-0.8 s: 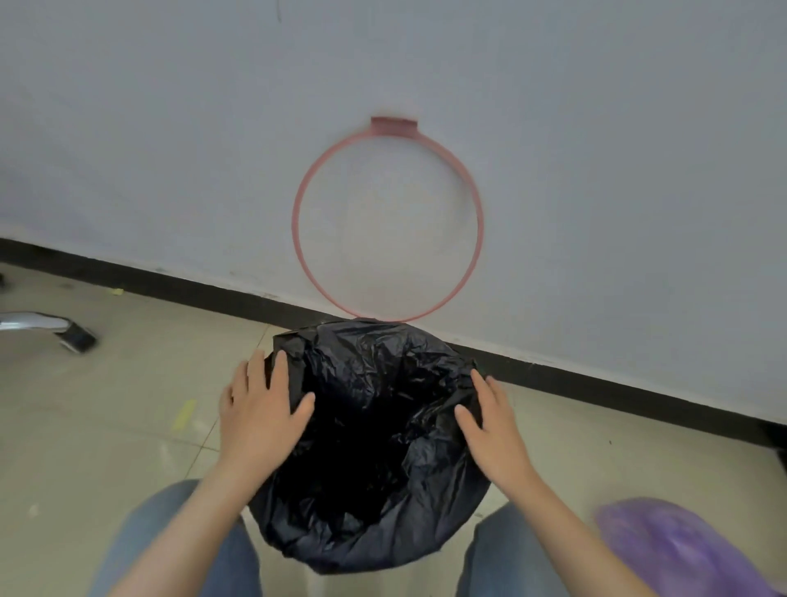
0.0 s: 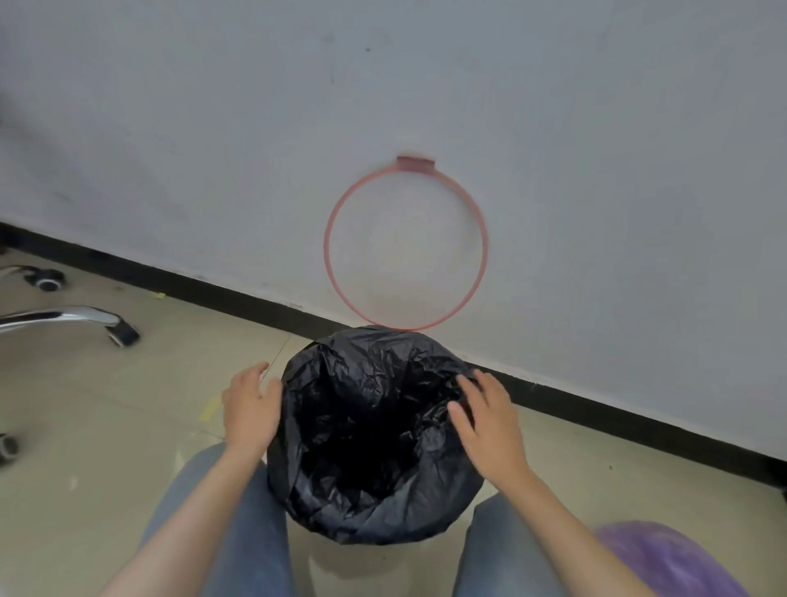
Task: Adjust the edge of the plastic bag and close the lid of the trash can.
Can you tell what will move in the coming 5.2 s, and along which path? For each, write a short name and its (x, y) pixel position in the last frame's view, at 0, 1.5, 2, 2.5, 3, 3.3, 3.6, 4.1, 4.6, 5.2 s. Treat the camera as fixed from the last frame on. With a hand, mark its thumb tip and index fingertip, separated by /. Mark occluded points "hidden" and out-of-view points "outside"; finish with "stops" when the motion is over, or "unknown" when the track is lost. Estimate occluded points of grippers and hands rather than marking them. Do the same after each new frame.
black plastic trash bag: (375, 434) (390, 429) (394, 432) (389, 430) (392, 434) stops
pink ring lid of the trash can: (406, 246) (406, 246) (406, 246) (406, 246) (406, 246) (406, 246) (406, 246) (406, 246) (408, 253) (389, 427)
left hand: (274, 375)/(264, 362) (324, 411)/(290, 367) (327, 408)/(293, 367) (330, 396)/(297, 366) (331, 399)/(299, 367) (332, 398)/(299, 368) (332, 399)/(299, 368) (330, 398)/(298, 369) (327, 397)/(298, 369) (279, 380)/(284, 370)
right hand: (449, 393)/(454, 381) (374, 412)/(356, 376) (426, 461)/(425, 433) (328, 404)/(330, 376) (332, 471)/(309, 444) (429, 461)/(418, 432) (426, 436)/(423, 415) (460, 284)/(479, 268) (517, 203)/(480, 231) (385, 578)/(377, 523)

